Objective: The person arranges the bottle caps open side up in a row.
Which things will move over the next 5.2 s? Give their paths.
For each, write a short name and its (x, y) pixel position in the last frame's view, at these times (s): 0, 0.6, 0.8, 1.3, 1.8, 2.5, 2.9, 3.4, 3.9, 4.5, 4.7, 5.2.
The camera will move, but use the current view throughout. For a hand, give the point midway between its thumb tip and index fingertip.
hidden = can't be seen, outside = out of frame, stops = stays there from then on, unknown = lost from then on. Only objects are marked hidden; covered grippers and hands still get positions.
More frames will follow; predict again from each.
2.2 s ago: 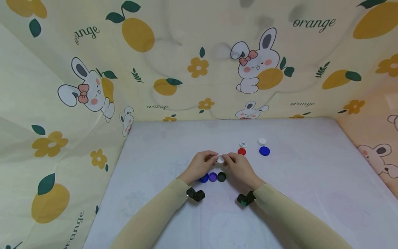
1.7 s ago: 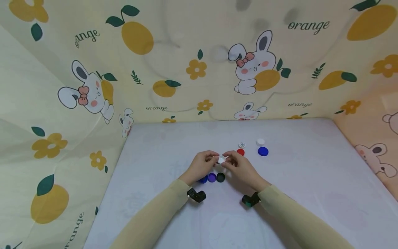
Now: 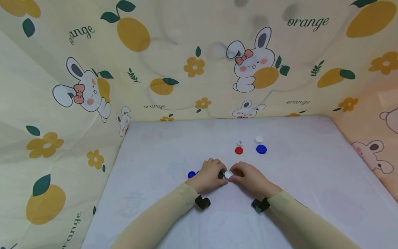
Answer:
red bottle cap: (239, 150) (239, 150) (239, 150) (239, 150) (239, 150) (237, 151) (235, 153) (235, 152) (234, 154) (230, 160) stops
left hand: (230, 177) (230, 176) (231, 175) (235, 160) (237, 153) (237, 153) (238, 154) (239, 154) (237, 155) (233, 160) (233, 160) (232, 157)
right hand: (233, 175) (233, 176) (233, 176) (240, 159) (245, 152) (242, 154) (241, 155) (241, 154) (239, 155) (235, 160) stops

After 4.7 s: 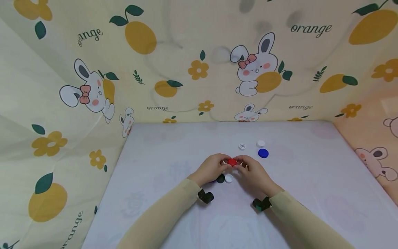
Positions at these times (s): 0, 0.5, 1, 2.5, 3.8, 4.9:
red bottle cap: (233, 162) (232, 160) (231, 161) (239, 169) (238, 178) (237, 178)
left hand: (235, 163) (234, 160) (234, 161) (242, 172) (239, 179) (240, 162)
right hand: (238, 163) (237, 162) (237, 162) (245, 171) (243, 179) (247, 162)

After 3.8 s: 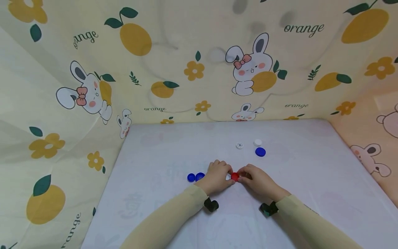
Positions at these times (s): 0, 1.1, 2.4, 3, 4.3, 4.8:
white bottle cap with printed mark: (239, 145) (239, 145) (238, 146) (234, 150) (232, 154) (233, 154)
left hand: (237, 178) (237, 161) (237, 150) (237, 152) (235, 156) (235, 155)
right hand: (240, 178) (244, 161) (243, 147) (240, 152) (237, 156) (237, 155)

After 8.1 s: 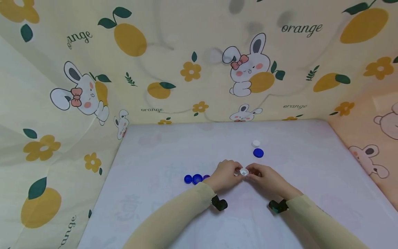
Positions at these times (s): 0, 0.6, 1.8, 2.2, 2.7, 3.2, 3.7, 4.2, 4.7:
white bottle cap with printed mark: (244, 172) (240, 178) stops
large blue bottle cap: (258, 153) (258, 153) (258, 153) (258, 153) (258, 153) (257, 153) (251, 156) (251, 157) (243, 156)
left hand: (247, 174) (242, 179) (244, 178) (246, 169) (256, 159) (254, 158) (253, 158) (253, 158) (245, 157)
right hand: (248, 174) (246, 180) (246, 177) (253, 165) (265, 150) (263, 154) (259, 157) (258, 157) (250, 156)

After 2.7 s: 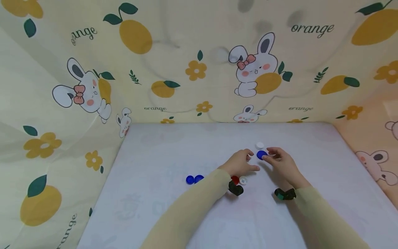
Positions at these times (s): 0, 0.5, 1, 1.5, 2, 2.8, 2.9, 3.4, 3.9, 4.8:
large blue bottle cap: (262, 155) (261, 155) (255, 159) (255, 159) (247, 158) (239, 160) (239, 159) (240, 156) (241, 157) (245, 159)
left hand: (260, 162) (258, 160) (256, 160) (257, 161) (248, 159) (241, 160) (241, 159) (240, 157) (241, 158) (246, 158)
right hand: (269, 152) (266, 156) (262, 160) (262, 159) (253, 158) (245, 160) (245, 159) (247, 157) (248, 157) (250, 160)

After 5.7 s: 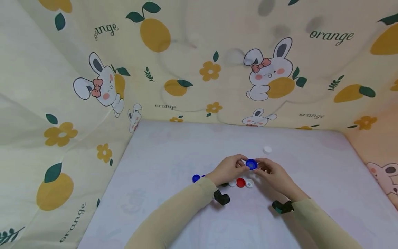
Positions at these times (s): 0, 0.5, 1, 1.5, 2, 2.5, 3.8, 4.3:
large blue bottle cap: (251, 165) (257, 172) (261, 179) (260, 182) stops
left hand: (253, 165) (259, 173) (262, 180) (262, 184) (261, 185) (260, 185) (262, 158) (260, 156)
right hand: (257, 166) (260, 173) (264, 180) (264, 183) (263, 184) (263, 184) (272, 150) (266, 154)

